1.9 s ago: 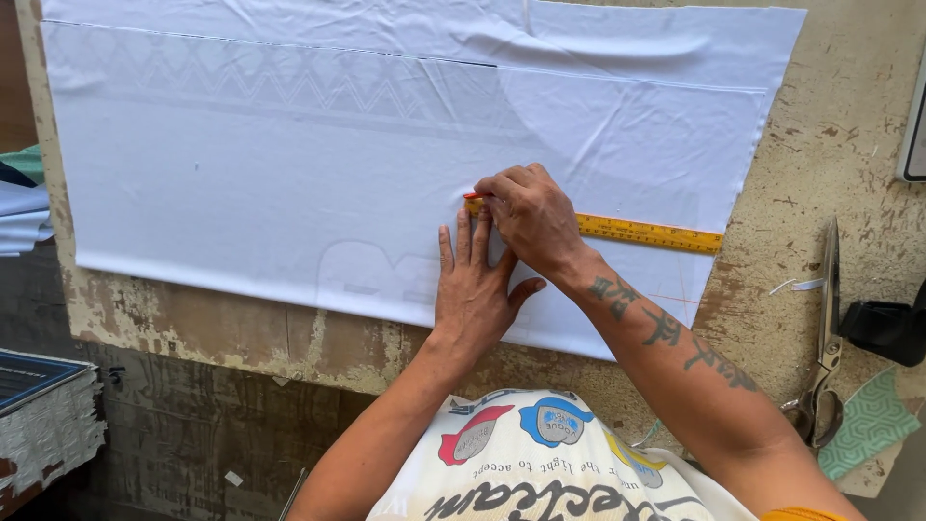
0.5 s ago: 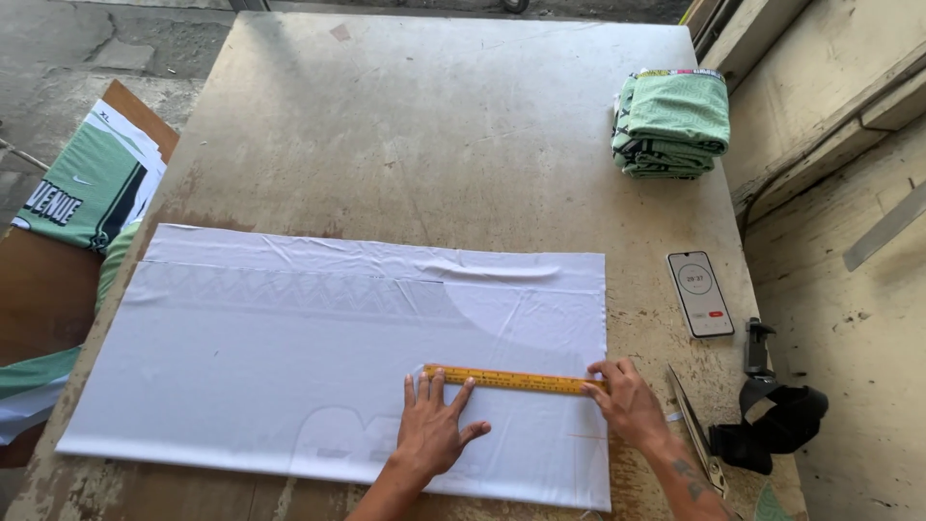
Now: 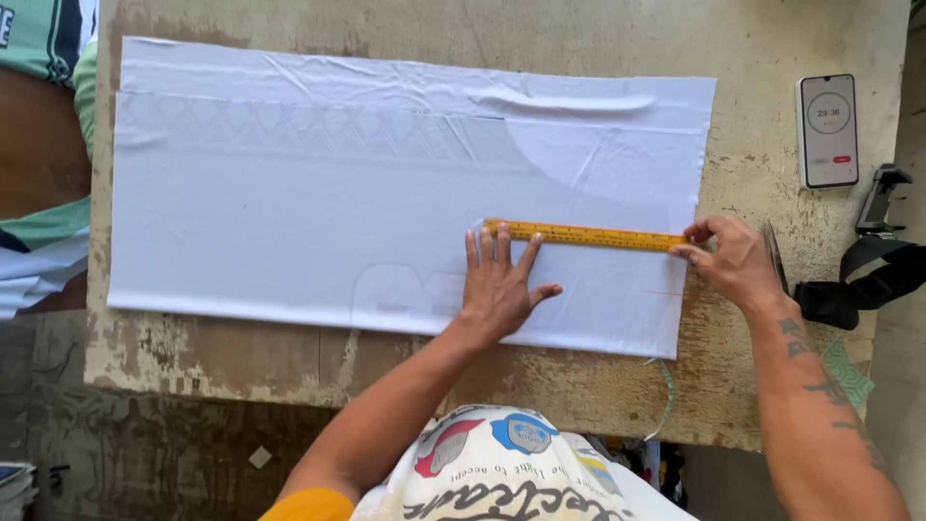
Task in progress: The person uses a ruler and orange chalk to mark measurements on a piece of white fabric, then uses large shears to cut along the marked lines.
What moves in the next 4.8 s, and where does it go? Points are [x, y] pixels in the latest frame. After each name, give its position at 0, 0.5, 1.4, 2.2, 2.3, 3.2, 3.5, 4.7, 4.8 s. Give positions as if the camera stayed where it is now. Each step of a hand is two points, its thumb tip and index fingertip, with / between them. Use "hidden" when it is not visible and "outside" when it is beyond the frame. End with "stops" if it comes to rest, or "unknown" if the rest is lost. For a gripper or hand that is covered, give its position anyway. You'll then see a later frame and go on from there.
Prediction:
yellow ruler: [586, 236] [667, 165] [467, 163] [457, 147] [456, 144] [540, 76] [621, 9] hidden hidden
orange tailor's chalk: hidden [695, 318] [548, 305] [503, 127] [499, 127] [628, 357] [691, 397] [585, 218] [584, 218]
left hand: [560, 287]/[539, 233] [498, 280]/[489, 234] [475, 199]/[486, 157] [480, 217]/[481, 155] [481, 216]/[480, 156] [543, 87]/[527, 26] outside [637, 272]/[632, 239] [636, 272]/[631, 238]
right hand: [675, 253]/[687, 242] [660, 308]/[660, 305] [550, 280]/[544, 284] [498, 114]/[505, 120] [495, 112]/[502, 122] [634, 346]/[635, 354] [708, 386]/[695, 384] [581, 218]/[584, 214] [583, 220]/[583, 215]

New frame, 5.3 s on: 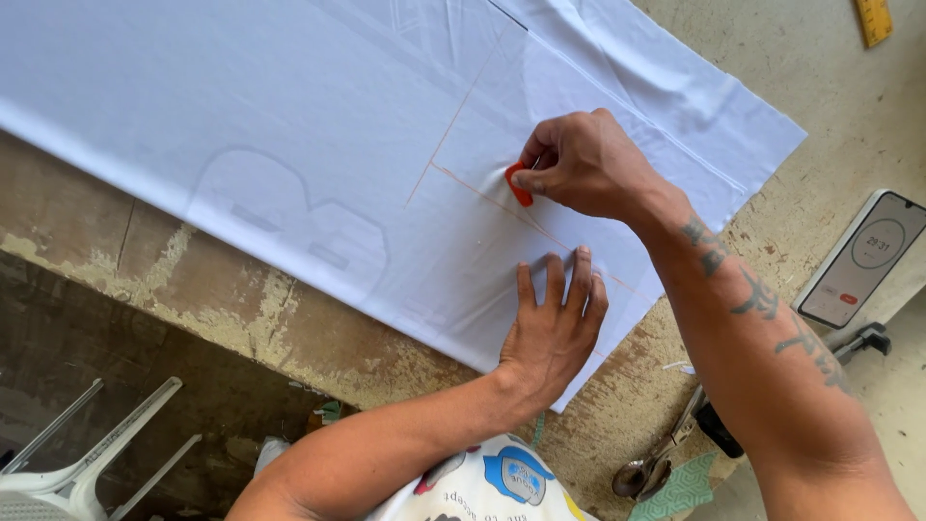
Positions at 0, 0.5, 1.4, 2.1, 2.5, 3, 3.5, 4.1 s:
orange tailor's chalk: [518, 184] [526, 0] [627, 379] stops
large metal shears: [674, 437] [674, 437] [684, 421] [528, 517] [466, 503] [481, 481] [477, 473] [480, 458]
left hand: [577, 317]/[593, 276] [574, 314]/[592, 277] [529, 359]/[542, 332] [510, 331]/[525, 326] [495, 354]/[523, 323] [501, 359]/[526, 330] [507, 362]/[529, 329] [510, 364]/[529, 327]
right hand: [514, 183]/[525, 176] outside [649, 470]/[672, 457] outside outside/[464, 517] outside/[480, 489] outside/[482, 488] [424, 496]/[482, 473]

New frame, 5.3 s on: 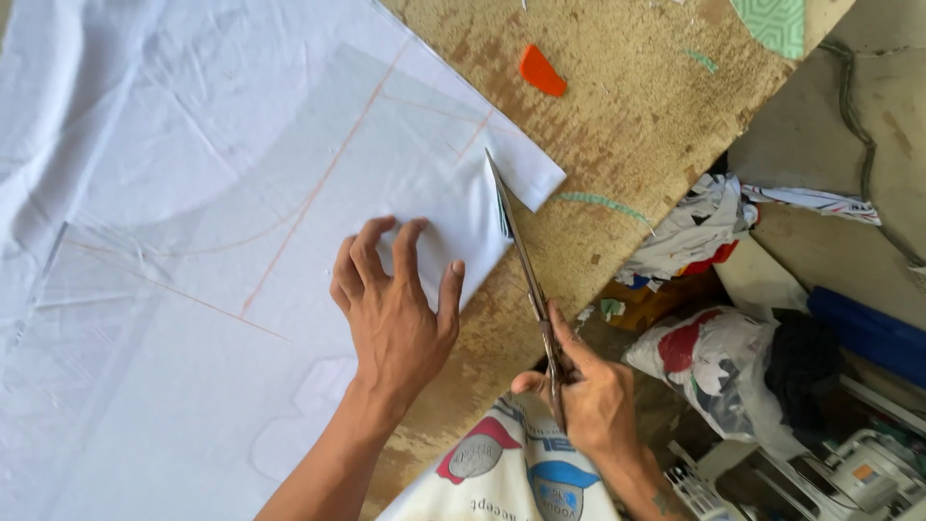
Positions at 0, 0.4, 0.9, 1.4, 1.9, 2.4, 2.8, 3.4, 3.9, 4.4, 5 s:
large metal shears: [535, 297] [512, 295] [483, 270] [496, 268] [609, 246] [612, 153] [581, 155] [574, 152] [542, 138] outside outside
left hand: [456, 266]/[423, 229] [451, 268]/[421, 227] [448, 270]/[418, 229] [456, 276]/[420, 234] [450, 258]/[427, 230] [506, 250]/[506, 227] [509, 232]/[506, 224] [500, 240]/[500, 227] [500, 245]/[504, 225] [483, 213]/[480, 205] [495, 204]/[476, 207]
right hand: [518, 382]/[558, 306] [501, 367]/[536, 301] [447, 334]/[499, 275] [478, 340]/[501, 279] [639, 328]/[625, 243] [685, 213]/[640, 145] [651, 217]/[600, 144] [626, 217]/[586, 142] [598, 201]/[558, 128] outside outside

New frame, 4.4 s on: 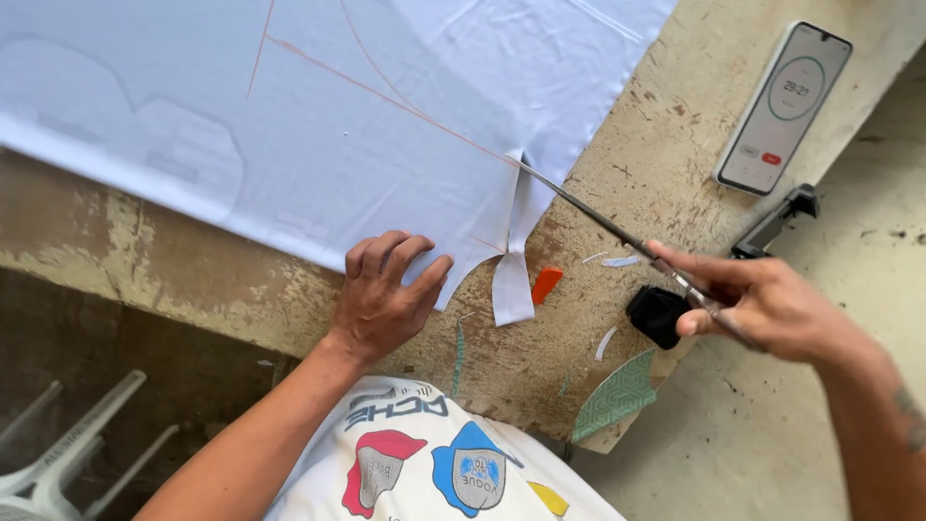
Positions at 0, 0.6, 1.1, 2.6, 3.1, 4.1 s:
large metal shears: [644, 252] [607, 213] [570, 205] [435, 174] [387, 145] [316, 74]
left hand: [438, 266]/[447, 262] [451, 275]/[446, 260] [451, 275]/[444, 261] [324, 167]/[337, 141] [289, 112]/[288, 67] outside
right hand: [678, 327]/[649, 252] [648, 280]/[615, 211] [612, 280]/[587, 201] [424, 281]/[452, 199] [342, 236]/[400, 167] [238, 142]/[337, 89]

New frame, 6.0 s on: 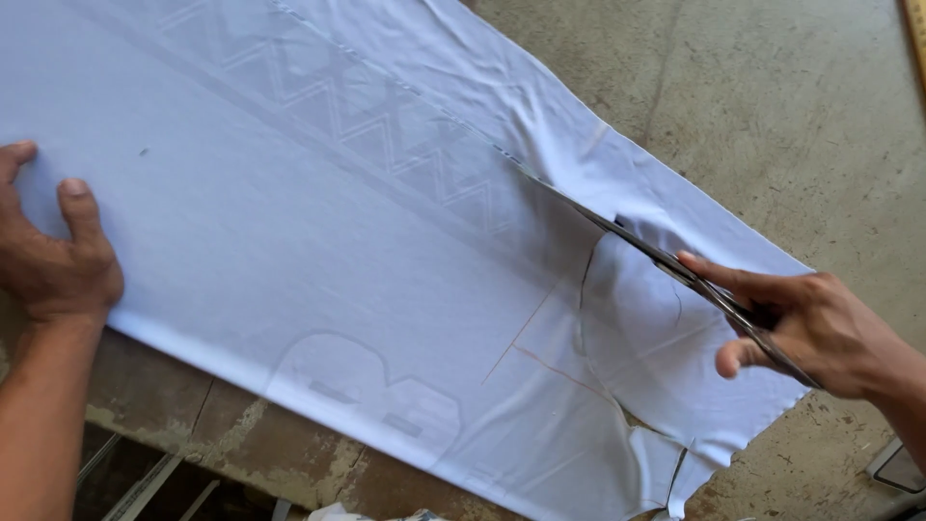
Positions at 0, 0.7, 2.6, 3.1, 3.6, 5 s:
large metal shears: [673, 268] [604, 205] [364, 48] [309, 6] outside [407, 236]
white fabric: [362, 232] [362, 232] [362, 232] [362, 232] [362, 232] [453, 216]
right hand: [712, 363]/[685, 260] [629, 294]/[618, 197] [368, 131]/[382, 41] [314, 92]/[338, 3] [242, 48]/outside [383, 350]/[436, 248]

